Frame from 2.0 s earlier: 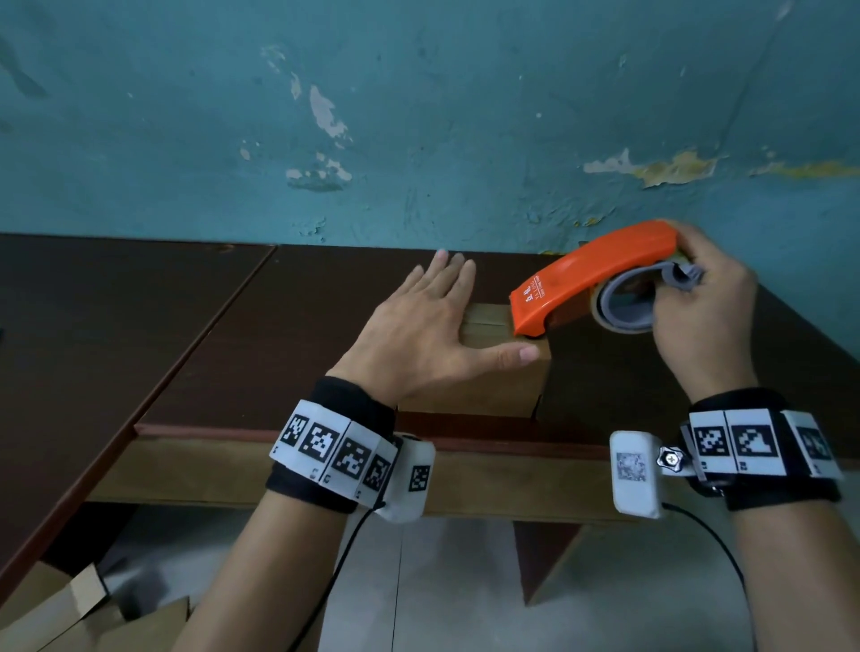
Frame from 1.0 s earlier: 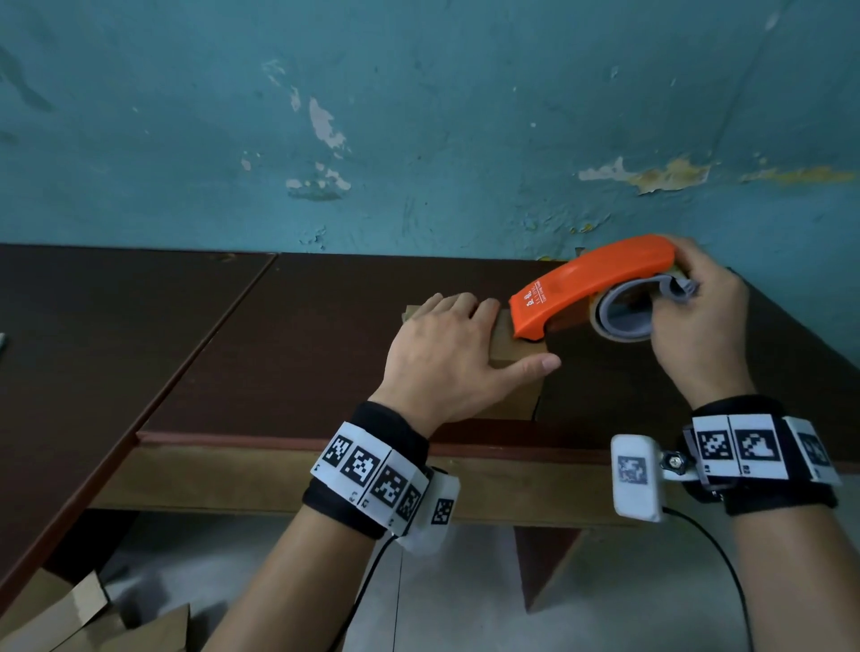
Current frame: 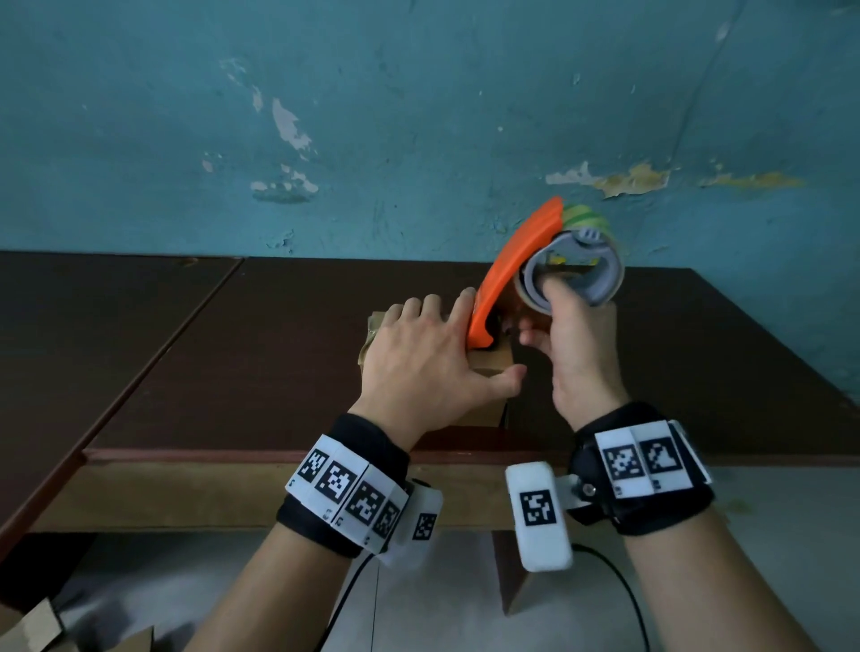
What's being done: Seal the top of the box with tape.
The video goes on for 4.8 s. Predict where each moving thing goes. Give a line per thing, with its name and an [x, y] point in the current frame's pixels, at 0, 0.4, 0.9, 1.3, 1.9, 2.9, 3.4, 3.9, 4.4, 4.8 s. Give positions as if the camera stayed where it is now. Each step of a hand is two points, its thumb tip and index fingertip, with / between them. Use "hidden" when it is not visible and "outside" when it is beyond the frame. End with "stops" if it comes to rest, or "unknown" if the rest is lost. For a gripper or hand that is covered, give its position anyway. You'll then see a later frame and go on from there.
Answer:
orange tape dispenser with tape roll: [548, 269] [558, 272] [571, 275] [603, 268] [587, 284] [583, 275] [600, 270] [628, 276] [619, 291] [596, 305]
left hand: [520, 368]/[466, 303] [521, 367]/[453, 339] [520, 369]/[451, 341] [519, 368]/[449, 338] [516, 366]/[459, 300] [526, 375]/[498, 279] [516, 370]/[486, 302] [515, 364]/[482, 289] [512, 372]/[480, 299] [518, 380]/[476, 304]
right hand: [537, 276]/[534, 271] [566, 282]/[545, 291] [585, 292]/[571, 290] [619, 289]/[611, 289] [612, 304]/[606, 298] [577, 286]/[572, 293] [601, 297]/[606, 294] [643, 301]/[644, 296] [631, 314]/[638, 311] [610, 331]/[612, 327]

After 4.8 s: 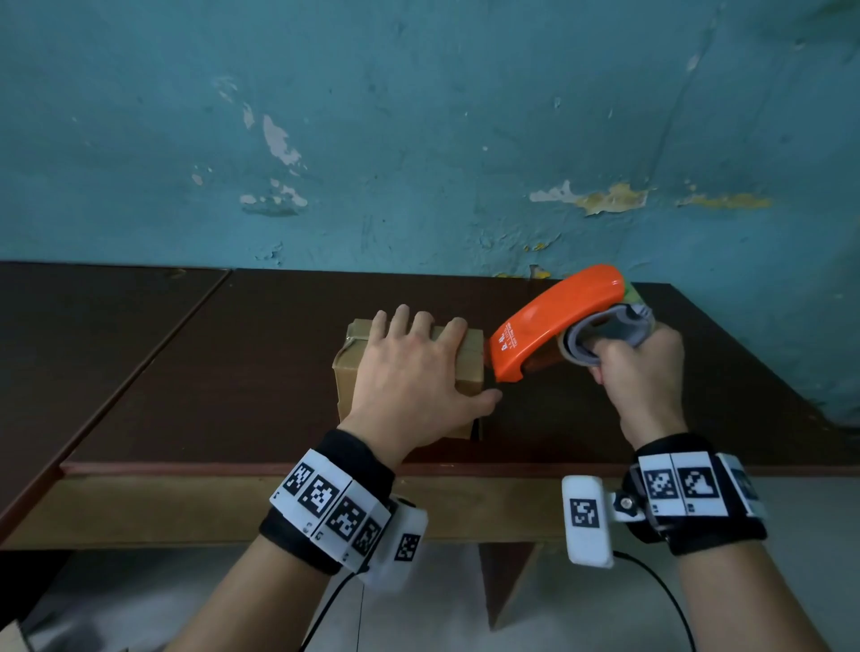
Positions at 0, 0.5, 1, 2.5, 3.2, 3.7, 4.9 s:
orange tape dispenser with tape roll: [574, 320] [562, 309] [568, 316] [600, 310] [599, 329] [543, 341] [532, 345]
left hand: [499, 392]/[459, 318] [498, 391]/[457, 325] [494, 388]/[449, 329] [489, 384]/[456, 320] [484, 384]/[449, 319] [462, 437]/[450, 316] [464, 430]/[449, 315]
right hand: [588, 344]/[588, 341] [560, 315]/[560, 327] [567, 333]/[565, 332] [610, 333]/[603, 327] [622, 349]/[616, 354] [564, 353]/[571, 333] [557, 349]/[569, 328]

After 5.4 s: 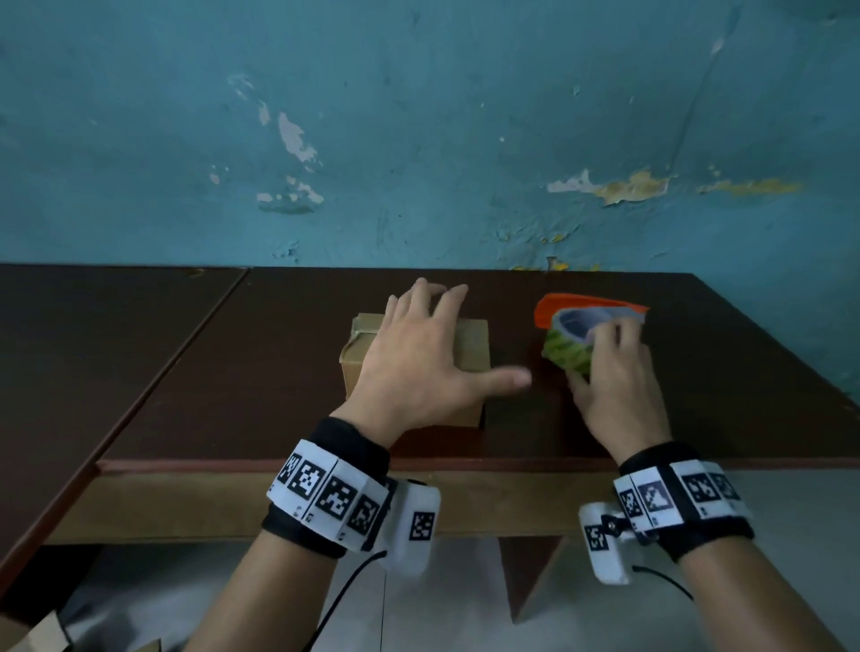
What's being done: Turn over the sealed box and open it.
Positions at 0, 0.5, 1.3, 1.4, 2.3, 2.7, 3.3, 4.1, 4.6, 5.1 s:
small brown cardboard box: [415, 368] [417, 369] [425, 366] [425, 365] [424, 366] [432, 364] stops
left hand: [525, 373]/[462, 287] [355, 332]/[382, 304] [367, 320]/[395, 312] [369, 313]/[398, 328] [350, 296]/[374, 295] [374, 341]/[375, 299] [367, 331]/[374, 298] [370, 312]/[402, 318] [364, 342]/[396, 338] [356, 341]/[369, 328]
right hand: [570, 377]/[592, 342] [525, 332]/[527, 307] [488, 321]/[478, 325] [490, 323]/[477, 327] [514, 321]/[476, 324] [509, 319]/[469, 327] [508, 320]/[482, 328] [505, 325]/[467, 331] [502, 333]/[474, 325] [514, 336]/[489, 324]

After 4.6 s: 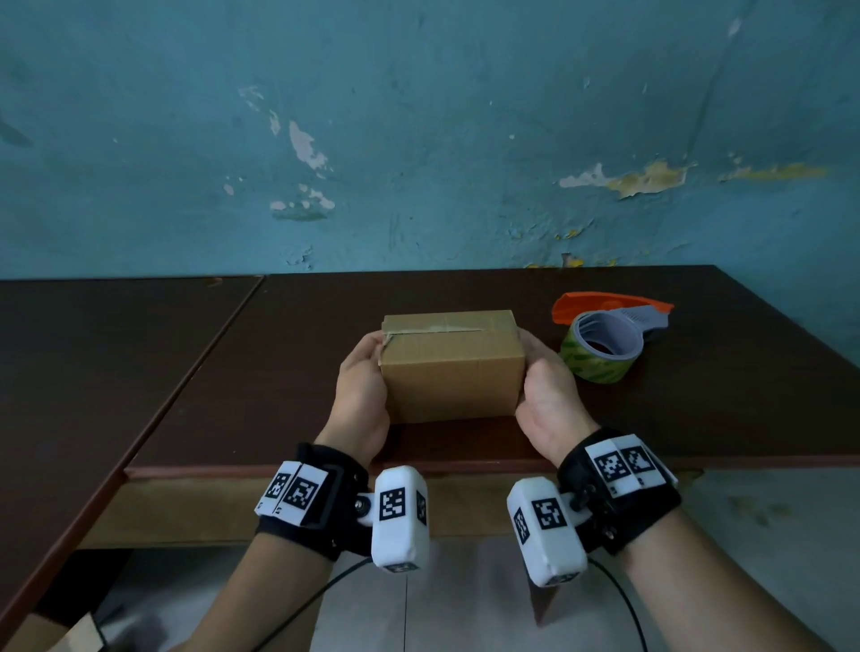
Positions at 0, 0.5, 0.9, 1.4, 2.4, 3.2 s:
small brown cardboard box: [451, 366] [448, 364] [449, 365] [428, 359] [471, 377] [474, 383]
left hand: [378, 346]/[410, 340] [370, 345]/[382, 331] [337, 322]/[364, 394] [352, 326]/[367, 384] [412, 311]/[396, 302] [398, 299]/[443, 328]
right hand: [517, 333]/[487, 325] [529, 335]/[502, 324] [541, 321]/[526, 366] [508, 314]/[485, 360] [547, 304]/[529, 302] [546, 302]/[505, 312]

